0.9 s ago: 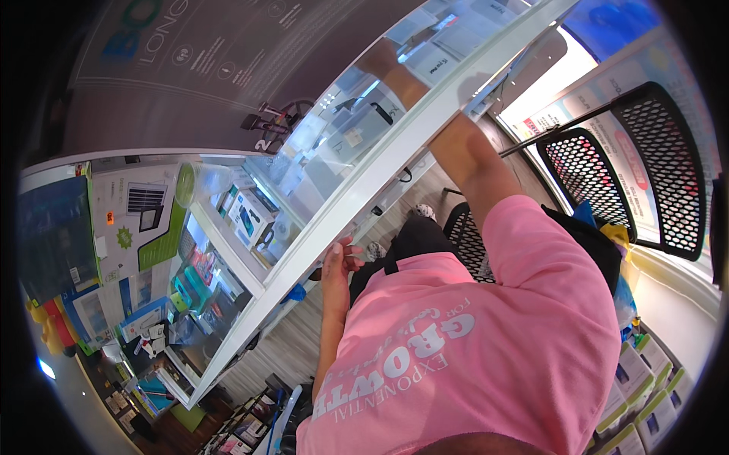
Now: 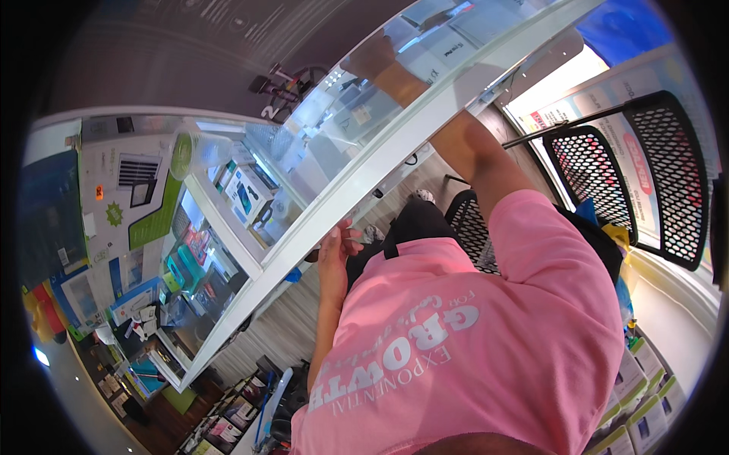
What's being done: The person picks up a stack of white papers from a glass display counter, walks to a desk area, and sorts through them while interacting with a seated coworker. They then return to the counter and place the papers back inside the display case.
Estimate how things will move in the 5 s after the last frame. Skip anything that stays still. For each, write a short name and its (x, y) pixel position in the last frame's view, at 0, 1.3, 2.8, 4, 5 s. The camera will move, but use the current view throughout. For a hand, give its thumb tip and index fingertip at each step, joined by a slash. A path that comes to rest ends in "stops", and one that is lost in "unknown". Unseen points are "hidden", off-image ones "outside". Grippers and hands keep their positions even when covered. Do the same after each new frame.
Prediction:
left hand: (333, 230)/(351, 222) (321, 103)/(299, 97) (328, 104)/(311, 101) (314, 102)/(289, 98) (329, 118)/(306, 106)
right hand: (342, 62)/(360, 36) (324, 73)/(336, 33) (334, 71)/(326, 46) (387, 9)/outside (385, 9)/outside

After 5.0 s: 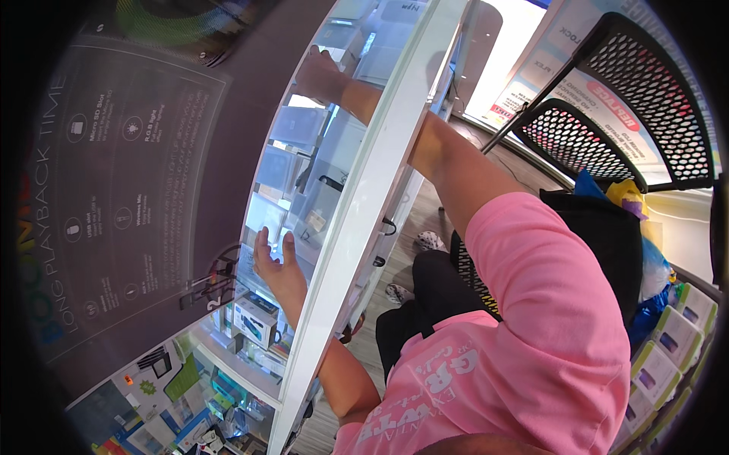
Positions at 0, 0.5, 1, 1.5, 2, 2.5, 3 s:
left hand: (289, 235)/(265, 229) (306, 261)/(280, 248) (393, 340)/(397, 333) (422, 328)/(421, 321) (401, 360)/(402, 354) outside outside
right hand: (297, 88)/(303, 61) (310, 49)/(317, 37) (323, 55)/(327, 47) (390, 301)/(388, 297) outside outside outside

